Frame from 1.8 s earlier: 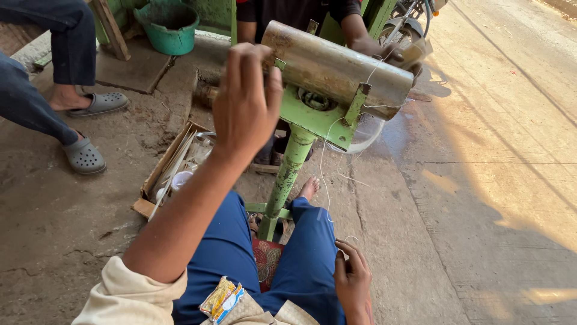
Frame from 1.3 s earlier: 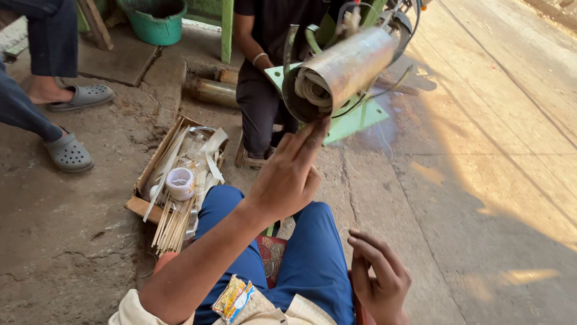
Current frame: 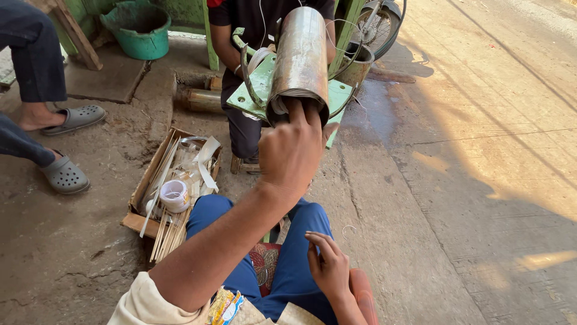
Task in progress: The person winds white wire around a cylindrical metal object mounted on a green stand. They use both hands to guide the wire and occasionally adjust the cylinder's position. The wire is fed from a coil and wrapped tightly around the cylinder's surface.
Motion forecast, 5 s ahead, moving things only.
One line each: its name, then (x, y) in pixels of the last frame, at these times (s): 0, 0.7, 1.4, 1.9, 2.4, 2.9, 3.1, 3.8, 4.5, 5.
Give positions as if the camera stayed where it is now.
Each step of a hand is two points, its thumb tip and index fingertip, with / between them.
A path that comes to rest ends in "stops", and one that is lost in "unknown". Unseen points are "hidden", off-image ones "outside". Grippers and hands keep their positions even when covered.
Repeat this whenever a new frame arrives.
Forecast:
steel cylindrical motor housing: (300, 65) (299, 68) (317, 73) (309, 77) (312, 69) (314, 74) (313, 71) (299, 90) (318, 93) (326, 104)
coil of white wire: (351, 124) (351, 124) (351, 124) (351, 124) (351, 124) (356, 156) (356, 158) (356, 158) (351, 163) (353, 167)
left hand: (332, 124)/(303, 119) (229, 61)/(212, 33) (345, 125)/(328, 93) (295, 133)/(296, 103) (294, 140)/(302, 121) (295, 146)/(305, 115) (299, 148)/(307, 115) (306, 149)/(303, 118) (311, 158)/(318, 122) (309, 161)/(319, 125)
right hand: (310, 244)/(307, 234) (317, 243)/(315, 231) (314, 243)/(311, 234) (346, 211)/(346, 198) (327, 141)/(322, 123) (356, 175)/(361, 167) (394, 200)/(391, 194) (346, 206)/(348, 202) (347, 213)/(348, 209) (346, 214)/(348, 212)

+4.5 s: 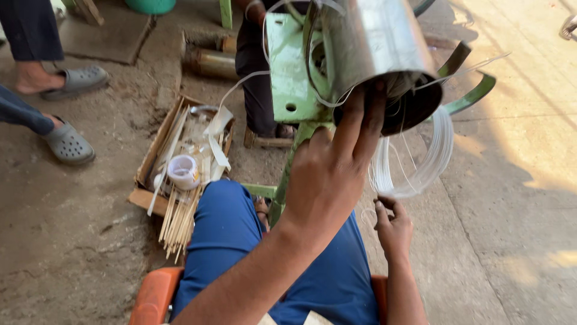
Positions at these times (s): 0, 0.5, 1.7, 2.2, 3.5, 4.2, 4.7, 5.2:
steel cylindrical motor housing: (379, 50) (387, 67) (382, 69) (375, 62) (355, 31) (353, 33) (351, 35) (352, 37)
left hand: (354, 143)/(375, 95) (351, 146)/(376, 98) (352, 139)/(370, 102) (360, 136)/(373, 94) (351, 131)/(356, 87) stops

